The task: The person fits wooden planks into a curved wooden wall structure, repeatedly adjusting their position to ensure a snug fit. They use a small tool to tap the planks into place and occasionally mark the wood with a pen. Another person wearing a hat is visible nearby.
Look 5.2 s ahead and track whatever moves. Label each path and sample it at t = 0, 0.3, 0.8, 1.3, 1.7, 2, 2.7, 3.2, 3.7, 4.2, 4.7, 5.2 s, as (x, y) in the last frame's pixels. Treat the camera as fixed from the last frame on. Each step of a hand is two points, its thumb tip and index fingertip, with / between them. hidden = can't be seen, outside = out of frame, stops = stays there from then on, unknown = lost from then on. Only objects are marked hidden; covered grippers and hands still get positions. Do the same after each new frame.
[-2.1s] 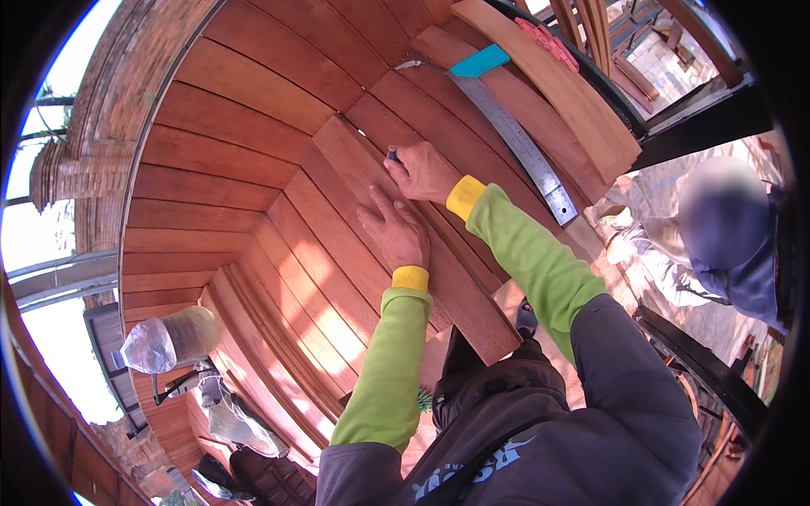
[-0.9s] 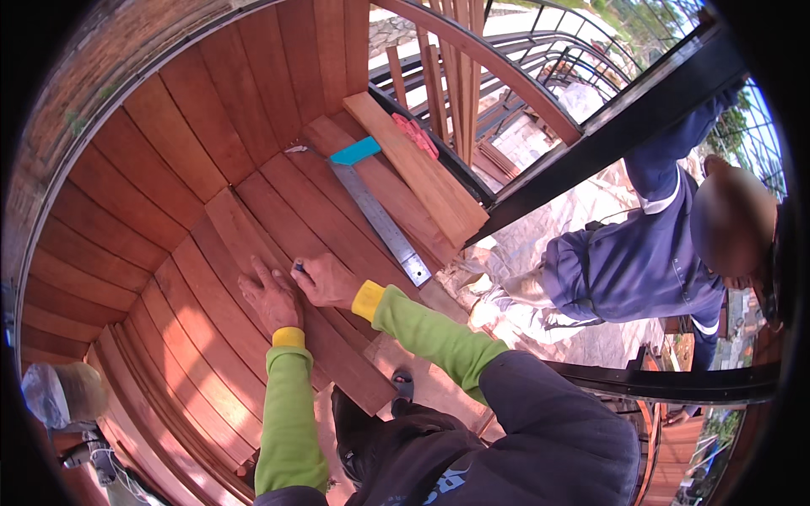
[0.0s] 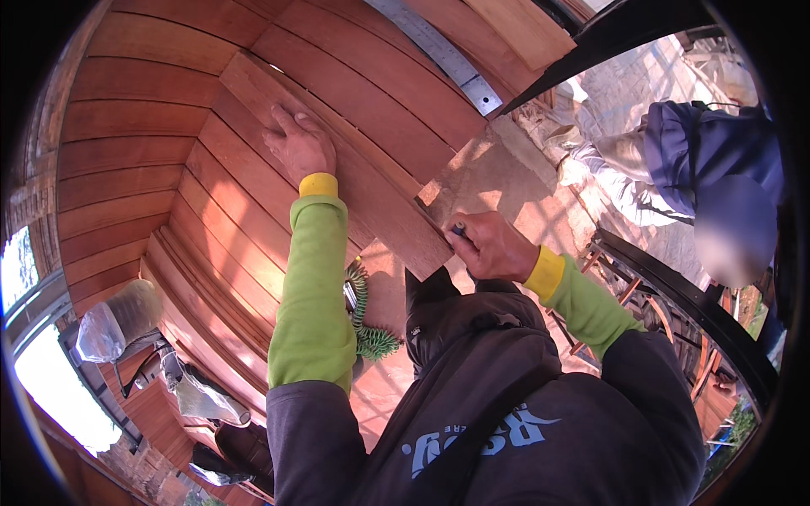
reddish-brown wooden plank: (337, 171) (337, 168) (339, 171) (334, 165) (343, 170) (344, 151) (338, 156) (389, 229) (418, 208) (395, 251) (256, 215) (256, 208)
reddish-brown wooden plank: hidden hidden hidden hidden hidden hidden (308, 204) (251, 172) stops
blue marking pen: (458, 230) (472, 229) (338, 112) (265, 41) (485, 270) (539, 266) (471, 234) (564, 287) (580, 324) (661, 404) (434, 311) (382, 338)
left hand: (301, 116)/(274, 107) (300, 112)/(273, 101) (305, 120)/(277, 111) (311, 121)/(281, 111) (298, 113)/(271, 103) (325, 101)/(273, 102) (295, 155)/(254, 151) (332, 192)/(285, 182) (375, 192)/(378, 135) (374, 286)/(297, 294) (276, 280)/(199, 269) (264, 247)/(225, 242)
right hand: (450, 233)/(453, 232) (468, 239)/(467, 232) (333, 122)/(343, 120) (262, 55)/(276, 54) (478, 274)/(481, 272) (532, 260)/(525, 259) (455, 235)/(455, 240) (535, 287)/(529, 284) (557, 321)/(553, 315) (694, 411)/(665, 382) (408, 306)/(407, 294) (360, 338)/(376, 331)

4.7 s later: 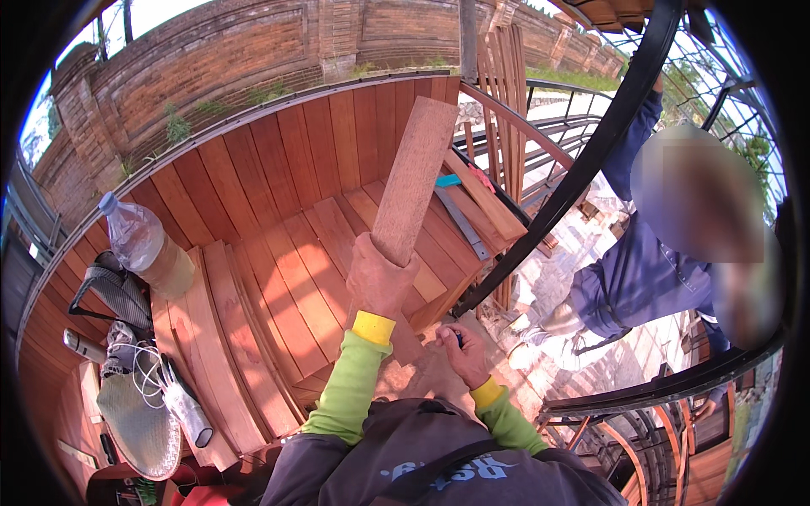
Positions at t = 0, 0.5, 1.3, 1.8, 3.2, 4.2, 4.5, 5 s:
reddish-brown wooden plank: (392, 240) (363, 253) (336, 294) (339, 301) (389, 268) (379, 251) stops
reddish-brown wooden plank: (344, 250) (344, 250) (375, 286) (382, 279) (445, 278) (425, 286) (406, 288) (375, 278)
blue marking pen: (458, 338) (414, 366) (428, 323) (431, 335) hidden hidden hidden (449, 340)
left hand: (410, 256)/(368, 234) (400, 249)/(356, 249) (358, 291)/(320, 289) (360, 297)/(327, 298) (427, 344)/(409, 310) (434, 343)/(416, 316) (404, 300)/(398, 298) (366, 278)/(367, 283)
right hand: (444, 329)/(439, 331) (398, 363)/(407, 366) (415, 319)/(422, 322) (420, 329)/(428, 339) (479, 340)/(480, 351) (466, 340)/(471, 353) (452, 337)/(456, 350) (438, 336)/(438, 342)

